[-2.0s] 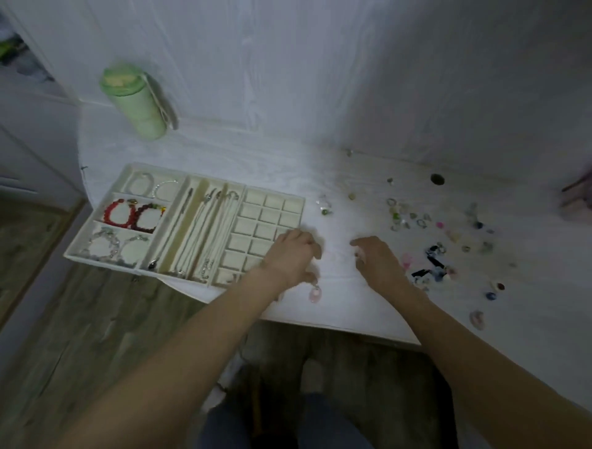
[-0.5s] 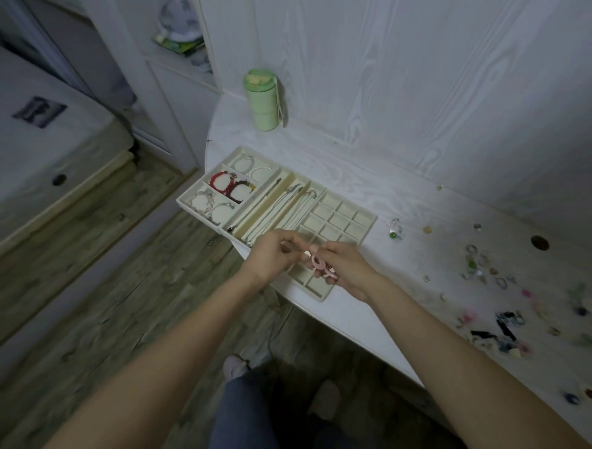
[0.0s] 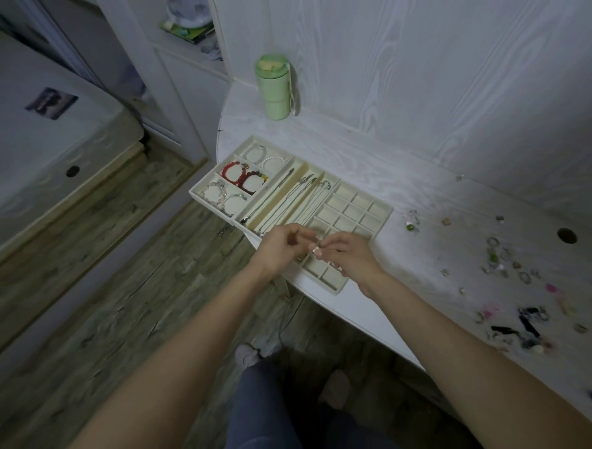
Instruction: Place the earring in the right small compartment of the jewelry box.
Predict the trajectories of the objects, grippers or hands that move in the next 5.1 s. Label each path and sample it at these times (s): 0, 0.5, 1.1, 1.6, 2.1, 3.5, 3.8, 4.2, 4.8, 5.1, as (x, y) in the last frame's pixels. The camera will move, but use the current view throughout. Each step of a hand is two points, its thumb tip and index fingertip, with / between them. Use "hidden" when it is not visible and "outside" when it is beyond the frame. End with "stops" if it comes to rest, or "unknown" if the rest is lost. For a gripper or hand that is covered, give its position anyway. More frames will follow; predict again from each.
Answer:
pink dangling earring: (316, 251) (314, 256) (315, 265) (318, 268) (316, 269) (308, 265) stops
left hand: (313, 248)/(316, 237) (313, 260)/(315, 256) (305, 266)/(306, 264) (312, 258)/(312, 257) (297, 266)/(314, 257) (287, 261)/(306, 260) (282, 262)/(306, 261) (281, 260)/(301, 258) (282, 260)/(295, 258) (284, 260)/(300, 258)
right hand: (313, 252)/(319, 246) (322, 261)/(317, 259) (315, 271)/(314, 264) (331, 265)/(322, 260) (321, 266)/(322, 264) (321, 259)/(329, 255) (324, 261)/(332, 262) (318, 264)/(333, 262) (322, 267)/(331, 257) (330, 252)/(330, 255)

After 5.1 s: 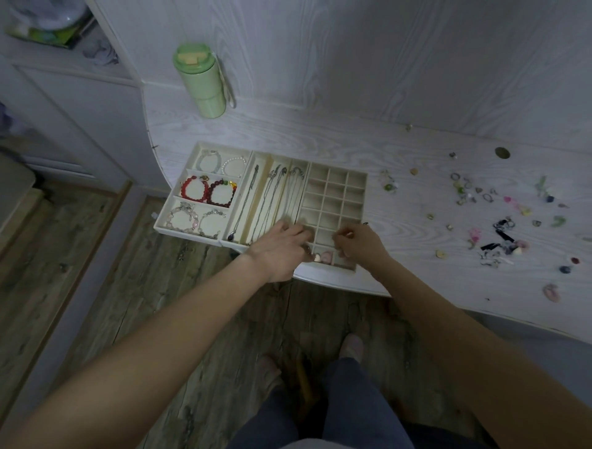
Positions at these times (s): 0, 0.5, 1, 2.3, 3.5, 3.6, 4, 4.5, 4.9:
pink dangling earring: hidden (341, 246) (337, 252) (323, 246) (324, 251) (326, 251) (326, 254) (322, 251) (319, 251)
left hand: (297, 261)/(310, 252) (303, 262)/(325, 245) (299, 265)/(324, 251) (320, 239)/(319, 241) (319, 240)/(319, 239) (318, 243)/(318, 240) (318, 245)/(313, 240) (311, 248)/(319, 245) (303, 260)/(321, 252)
right hand: (336, 236)/(334, 239) (340, 240)/(330, 237) (331, 243)/(332, 240) (324, 244)/(323, 243) (321, 251)/(331, 243) (325, 249)/(331, 242) (325, 247)/(328, 247) stops

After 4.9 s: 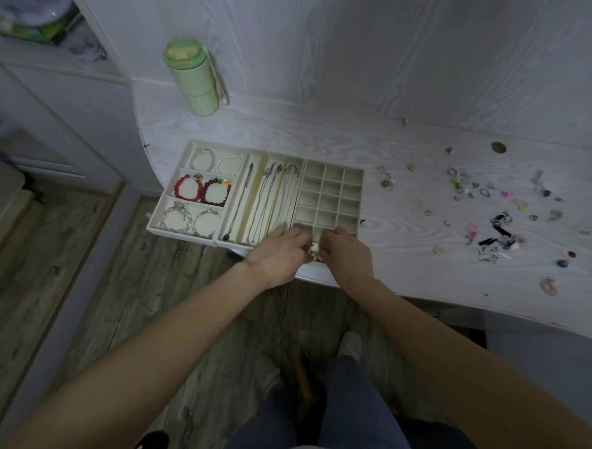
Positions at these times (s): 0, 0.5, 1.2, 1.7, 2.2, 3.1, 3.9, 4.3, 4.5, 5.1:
small black and gold earring: (363, 221) (363, 221) (363, 221) (363, 221) hidden hidden (306, 225) (298, 224) (298, 226) (298, 230)
left hand: (300, 259)/(318, 251) (293, 260)/(317, 250) (294, 266)/(318, 250) (292, 273)/(315, 250) (312, 237)/(328, 224) (339, 221)/(345, 200) (286, 257)/(298, 208) (285, 252)/(299, 202) stops
right hand: (323, 244)/(324, 245) (320, 246)/(319, 244) (323, 249)/(328, 248) (323, 248)/(325, 245) (349, 231)/(349, 230) (367, 223)/(362, 218) (312, 222)/(308, 222) (300, 220)/(299, 219) (300, 223)/(299, 224) (306, 219)/(303, 217)

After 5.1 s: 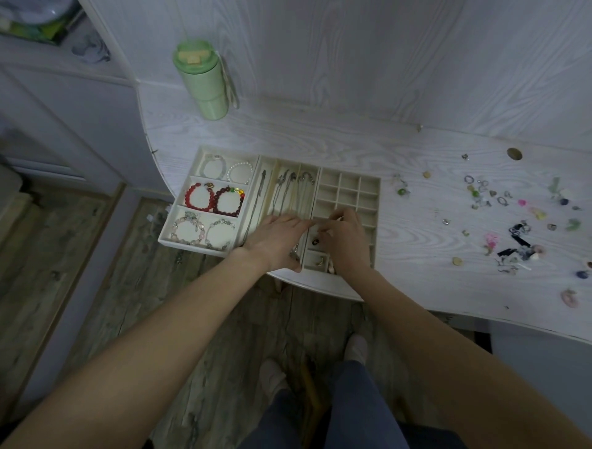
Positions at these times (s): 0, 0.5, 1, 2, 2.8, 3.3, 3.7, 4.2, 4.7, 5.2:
green and white earrings: (402, 192) (402, 192) (402, 192) (402, 192) (402, 192) (402, 192) (402, 192) (409, 190) (433, 169) (422, 169)
left hand: (303, 265)/(316, 213) (304, 263)/(316, 214) (303, 265)/(315, 210) (302, 266)/(312, 211) (303, 266)/(313, 210) (311, 251)/(319, 211) (371, 190)/(371, 190) (403, 182)/(395, 178) (429, 176)/(427, 174) (420, 172)/(414, 173)
right hand: (324, 231)/(320, 228) (318, 235)/(320, 232) (319, 233)/(318, 226) (316, 238)/(317, 233) (319, 236)/(321, 228) (328, 230)/(331, 222) (402, 201)/(400, 190) (409, 193)/(405, 190) (434, 171)/(430, 172) (427, 166)/(419, 165)

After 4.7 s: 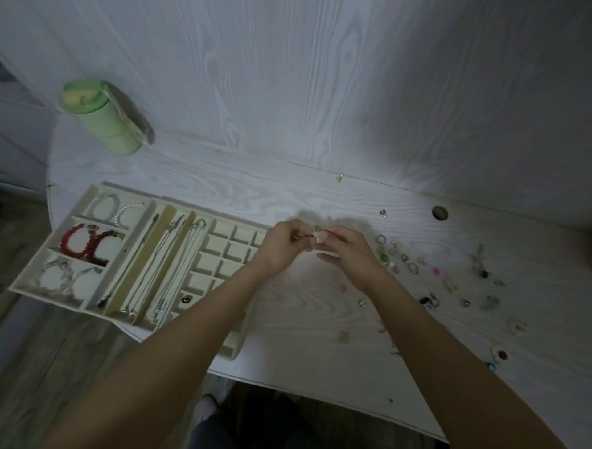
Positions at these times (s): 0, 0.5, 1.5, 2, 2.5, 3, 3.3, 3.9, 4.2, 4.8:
green and white earrings: (317, 232) (282, 239) (157, 299) (179, 283) (189, 281) (196, 280) (199, 281) (198, 282) (196, 282) (193, 284)
left hand: (314, 239)/(313, 237) (283, 242)/(278, 241) (164, 291)/(161, 285) (178, 280)/(176, 275) (182, 277)/(184, 274) (185, 264)/(192, 260) (178, 272)/(190, 264) (173, 293)/(184, 274) (165, 296)/(174, 279) (167, 294)/(186, 274)
right hand: (318, 235)/(314, 235) (286, 236)/(280, 235) (171, 294)/(173, 297) (189, 279)/(191, 283) (196, 279)/(197, 276) (207, 278)/(207, 272) (200, 282)/(205, 280) (199, 283)/(205, 272) (199, 281)/(201, 277) (203, 277)/(204, 280)

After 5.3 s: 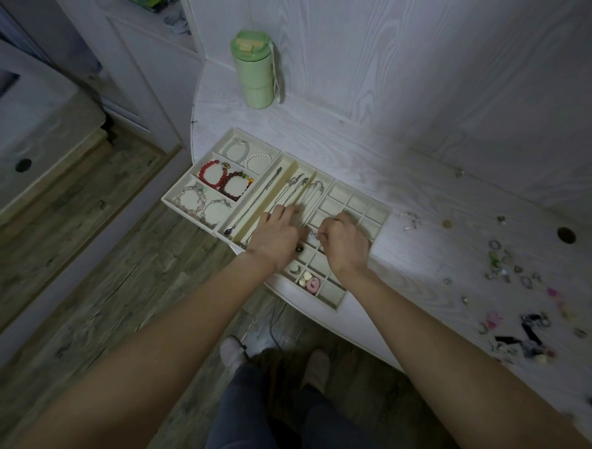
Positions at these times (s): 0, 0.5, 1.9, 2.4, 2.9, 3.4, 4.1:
thin silver earrings: (412, 220) (412, 220) hidden (408, 210) (368, 226) (343, 260) (337, 288)
left hand: (297, 241)/(307, 226) (313, 234)/(323, 215) (418, 214)/(415, 207) (404, 211)/(413, 210) (363, 225)/(374, 222) (334, 263)/(336, 259) (330, 281)/(328, 280)
right hand: (327, 233)/(322, 232) (342, 227)/(340, 227) (434, 239)/(427, 245) (438, 223)/(445, 230) (369, 218)/(356, 222) (347, 262)/(347, 262) (344, 289)/(343, 294)

